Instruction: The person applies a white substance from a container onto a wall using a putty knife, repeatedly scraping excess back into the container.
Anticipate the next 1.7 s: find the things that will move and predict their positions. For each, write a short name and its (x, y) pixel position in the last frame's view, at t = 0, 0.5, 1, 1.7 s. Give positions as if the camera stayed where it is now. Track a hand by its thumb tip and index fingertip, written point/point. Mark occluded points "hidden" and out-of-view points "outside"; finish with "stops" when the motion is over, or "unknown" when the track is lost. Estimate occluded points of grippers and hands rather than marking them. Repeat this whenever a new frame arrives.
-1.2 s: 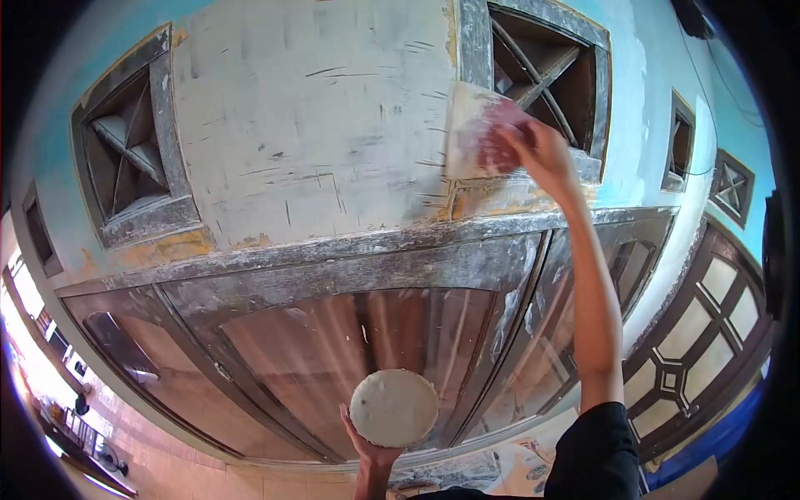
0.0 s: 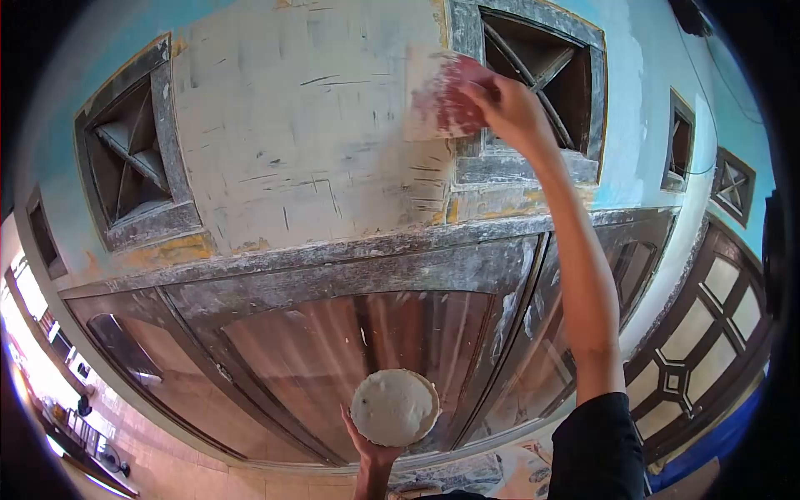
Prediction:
red plastic putty scraper: (448, 96) (483, 105) (498, 167) (490, 176)
right hand: (465, 89)/(484, 96) (498, 102)/(505, 108) (514, 164)/(519, 167) (505, 173)/(516, 177)

